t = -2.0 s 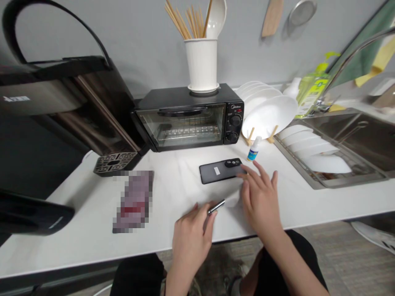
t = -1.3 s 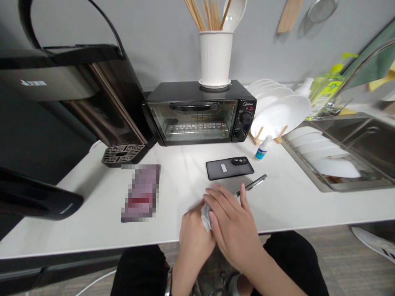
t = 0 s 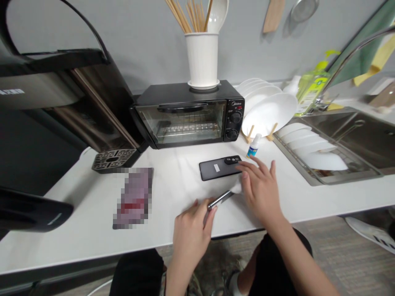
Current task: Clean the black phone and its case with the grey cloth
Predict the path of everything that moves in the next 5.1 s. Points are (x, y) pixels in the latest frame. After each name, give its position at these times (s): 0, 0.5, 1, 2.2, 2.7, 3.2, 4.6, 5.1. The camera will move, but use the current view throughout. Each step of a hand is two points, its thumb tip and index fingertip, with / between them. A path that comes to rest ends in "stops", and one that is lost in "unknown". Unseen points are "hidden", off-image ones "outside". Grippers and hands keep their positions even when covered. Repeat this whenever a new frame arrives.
light grey cloth: (237, 187) (243, 183) (246, 178) (221, 199) (222, 199) (232, 191) (229, 186) (220, 194)
right hand: (241, 177)/(231, 171) (246, 174)/(236, 170) (249, 172)/(240, 173) (232, 185)/(223, 181) (231, 185)/(222, 181) (240, 178)/(230, 175) (236, 179)/(227, 178) (232, 184)/(222, 180)

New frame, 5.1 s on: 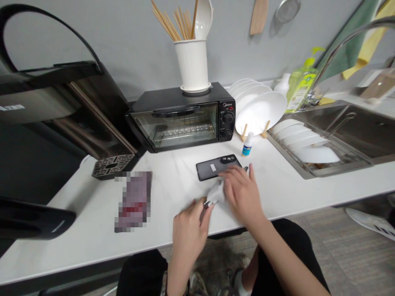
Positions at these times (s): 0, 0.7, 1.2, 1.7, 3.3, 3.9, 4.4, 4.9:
black phone: (226, 187) (224, 191) (226, 191) (227, 190) (226, 193) (224, 195) (222, 197) (220, 199)
light grey cloth: (216, 192) (232, 184) (235, 182) (240, 179) (239, 185) (227, 182) (207, 199) (204, 206)
left hand: (206, 207)/(208, 205) (208, 206)/(209, 203) (209, 205)/(210, 201) (210, 206)/(212, 200) (224, 197)/(226, 201) (229, 199)/(230, 189) stops
right hand: (226, 182)/(217, 179) (236, 172)/(227, 167) (237, 171)/(228, 169) (241, 168)/(233, 170) (252, 175)/(234, 180) (236, 178)/(223, 182) (216, 185)/(213, 188) (215, 186)/(218, 190)

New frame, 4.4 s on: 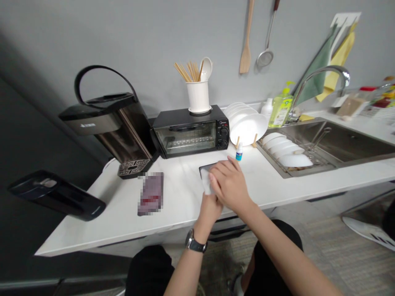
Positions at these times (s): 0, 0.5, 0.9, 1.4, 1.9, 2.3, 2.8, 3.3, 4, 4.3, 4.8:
black phone: (218, 189) (217, 191) (216, 192) (219, 192) (223, 184) (220, 193) (230, 186) (230, 185) (235, 183) (231, 184) (230, 185)
light grey cloth: (207, 183) (205, 188) (208, 182) (212, 181) (225, 171) (213, 175) (237, 172) (237, 174) (208, 189) (237, 175) (237, 175)
left hand: (223, 190)/(224, 186) (223, 192)/(224, 185) (223, 191)/(224, 191) (223, 191)/(225, 191) (225, 188)/(224, 184) (225, 193)/(226, 194) (223, 190)/(223, 195) (222, 190)/(224, 196) (215, 195)/(219, 202) (222, 190)/(223, 196) (221, 189)/(220, 197)
right hand: (213, 172)/(211, 177) (212, 174)/(214, 179) (214, 172)/(217, 178) (211, 171)/(215, 178) (225, 162)/(225, 172) (219, 169)/(221, 176) (243, 166)/(243, 177) (240, 173)/(237, 177) (212, 193)/(205, 186) (238, 171)/(234, 174) (239, 171)/(234, 172)

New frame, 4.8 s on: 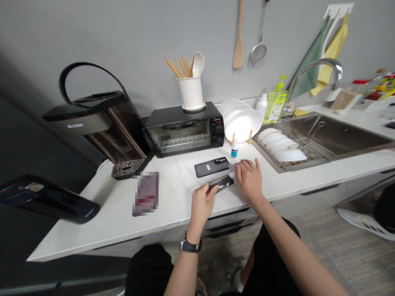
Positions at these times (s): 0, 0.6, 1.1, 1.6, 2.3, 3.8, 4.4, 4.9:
black phone: (225, 183) (227, 179) (224, 183) (225, 183) (228, 181) (225, 184) (217, 183) hidden
light grey cloth: (232, 172) (213, 182) (222, 180) (227, 178) (221, 187) (233, 177) (225, 184) (206, 175)
left hand: (217, 186)/(216, 194) (213, 188)/(216, 193) (216, 187)/(216, 193) (218, 187)/(219, 192) (218, 191)/(219, 198) (219, 189)/(219, 194) (220, 182)/(219, 181) (215, 177)/(217, 186)
right hand: (234, 168)/(229, 169) (219, 181)/(212, 174) (227, 175)/(221, 171) (229, 173)/(226, 177) (226, 179)/(221, 177) (232, 173)/(230, 174) (233, 174)/(220, 176) (210, 171)/(207, 174)

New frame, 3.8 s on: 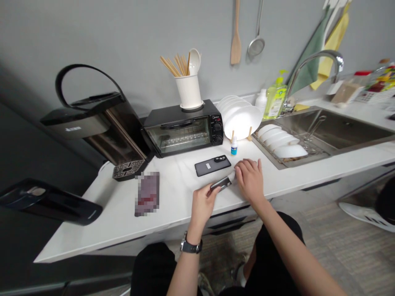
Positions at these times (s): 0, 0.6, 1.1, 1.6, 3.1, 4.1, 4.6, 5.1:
black phone: (225, 183) (216, 182) hidden hidden (218, 177) (225, 185) (228, 189) (231, 189)
light grey cloth: (233, 175) (225, 183) (206, 174) (196, 183) (217, 167) (211, 194) (234, 186) (218, 191)
left hand: (219, 188)/(220, 193) (220, 181)/(218, 180) (215, 176)/(218, 185) (215, 180)/(218, 182) (221, 182)/(221, 187) (219, 188)/(220, 193) (222, 196)/(225, 187) (211, 203)/(209, 178)
right hand: (232, 171)/(230, 172) (232, 172)/(220, 175) (209, 170)/(206, 173) (201, 171)/(199, 170) (221, 151)/(224, 164) (213, 183)/(220, 185) (240, 181)/(236, 184) (210, 206)/(210, 190)

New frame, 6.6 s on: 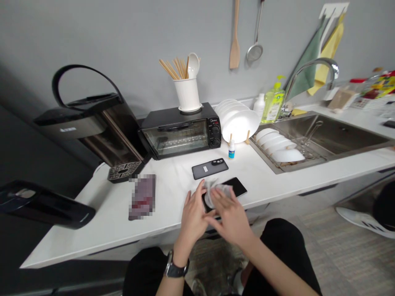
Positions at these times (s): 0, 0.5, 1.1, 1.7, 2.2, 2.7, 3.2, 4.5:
light grey cloth: (217, 193) (213, 195) (213, 198) (226, 193) (228, 192) (228, 190) (232, 189) (215, 195)
right hand: (208, 216)/(209, 194) (207, 216)/(207, 196) (202, 226)/(203, 201) (229, 207)/(225, 191) (229, 207)/(226, 192) (230, 206)/(226, 191) (231, 200)/(227, 188) (215, 213)/(212, 196)

